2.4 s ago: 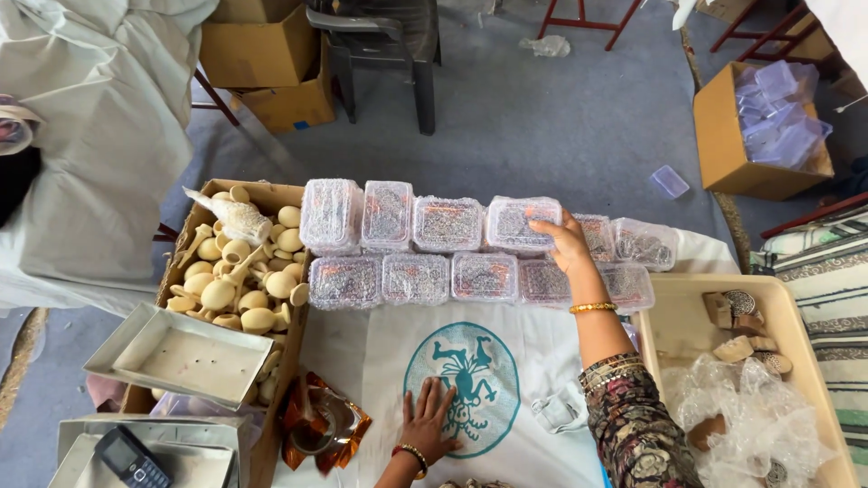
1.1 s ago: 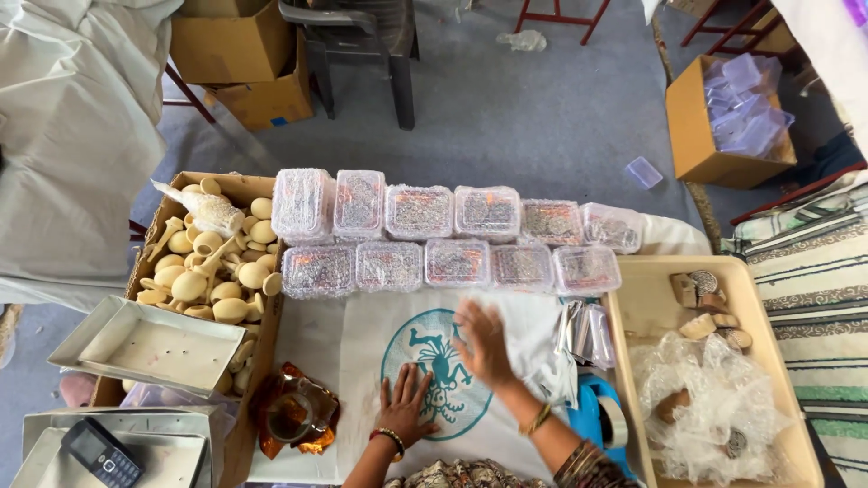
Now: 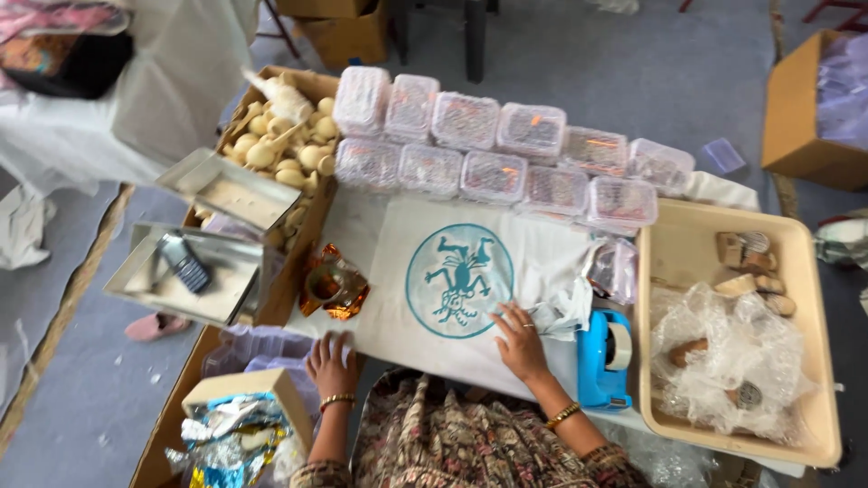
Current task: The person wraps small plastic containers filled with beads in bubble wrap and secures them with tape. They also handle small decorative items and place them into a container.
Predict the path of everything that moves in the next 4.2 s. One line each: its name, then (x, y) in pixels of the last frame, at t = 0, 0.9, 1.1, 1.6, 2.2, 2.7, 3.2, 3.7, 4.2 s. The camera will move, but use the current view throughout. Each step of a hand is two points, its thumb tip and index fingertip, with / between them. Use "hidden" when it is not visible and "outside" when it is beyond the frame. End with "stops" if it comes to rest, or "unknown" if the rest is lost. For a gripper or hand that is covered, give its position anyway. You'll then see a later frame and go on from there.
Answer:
left hand: (355, 352)/(347, 333) (290, 410)/(290, 417) (328, 365)/(329, 363) (456, 322)/(460, 320) (518, 379)/(521, 377) (517, 394)/(520, 389) (509, 405)/(510, 400) (503, 411)/(504, 406) (501, 382)/(501, 376)
right hand: (498, 339)/(492, 314) (458, 325)/(448, 294) (476, 317)/(472, 286) (675, 335)/(681, 322) (733, 350)/(729, 347) (774, 286)/(789, 281) (778, 289)/(793, 280) (788, 281)/(809, 258) (749, 271)/(769, 268)

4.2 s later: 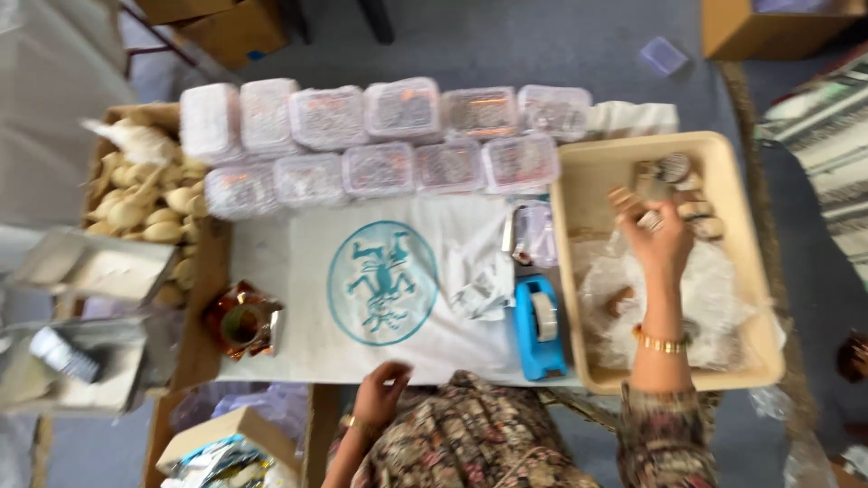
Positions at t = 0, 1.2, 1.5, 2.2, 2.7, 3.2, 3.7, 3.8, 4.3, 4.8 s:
round carved wooden stamp: (650, 220) (394, 267) (392, 272) (392, 272) (392, 272) (392, 272) (392, 271) (389, 280) (373, 275) (382, 281)
peacock-shaped carved wooden stamp: (625, 203) (360, 275) (356, 278) (356, 278) (356, 278) (356, 278) (356, 278) (356, 278) hidden hidden
small white wiping cloth: (477, 291) (477, 291) (477, 291) (476, 281) (402, 321) (419, 310) (389, 271) (389, 280) (366, 279) (379, 261)
left hand: (406, 376)/(408, 369) (372, 293)/(363, 257) (364, 299)/(349, 264) (343, 314)/(341, 297) (382, 310)/(397, 303) (395, 320)/(395, 310) (387, 319)/(398, 321) (371, 308)/(386, 306) (369, 278)/(380, 283) (374, 267)/(385, 271)
right hand: (619, 219)/(639, 211) (389, 286)/(392, 252) (424, 287)/(434, 253) (468, 298)/(478, 282) (393, 332)/(395, 308) (419, 321)/(418, 300) (395, 293)/(377, 261) (387, 296)/(378, 264) (360, 281)/(363, 265) (378, 262)/(381, 250)

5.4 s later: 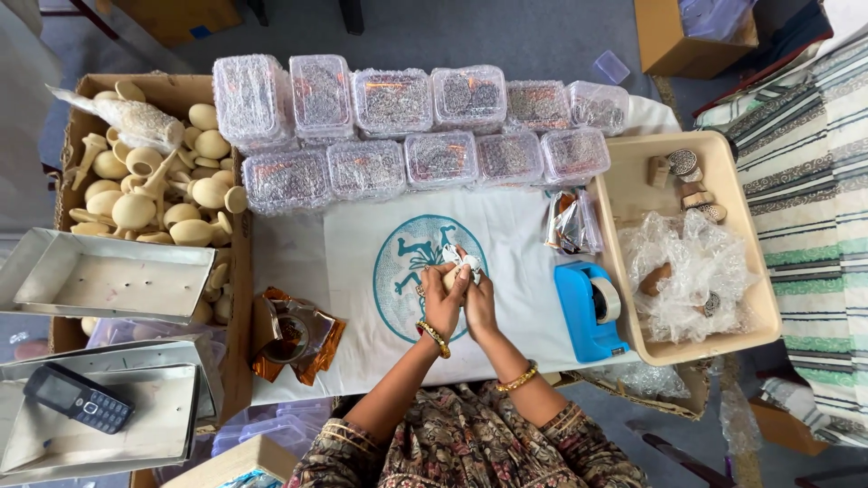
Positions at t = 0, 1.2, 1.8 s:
left hand: (465, 273)/(454, 271) (460, 282)/(445, 266) (442, 273)/(444, 269)

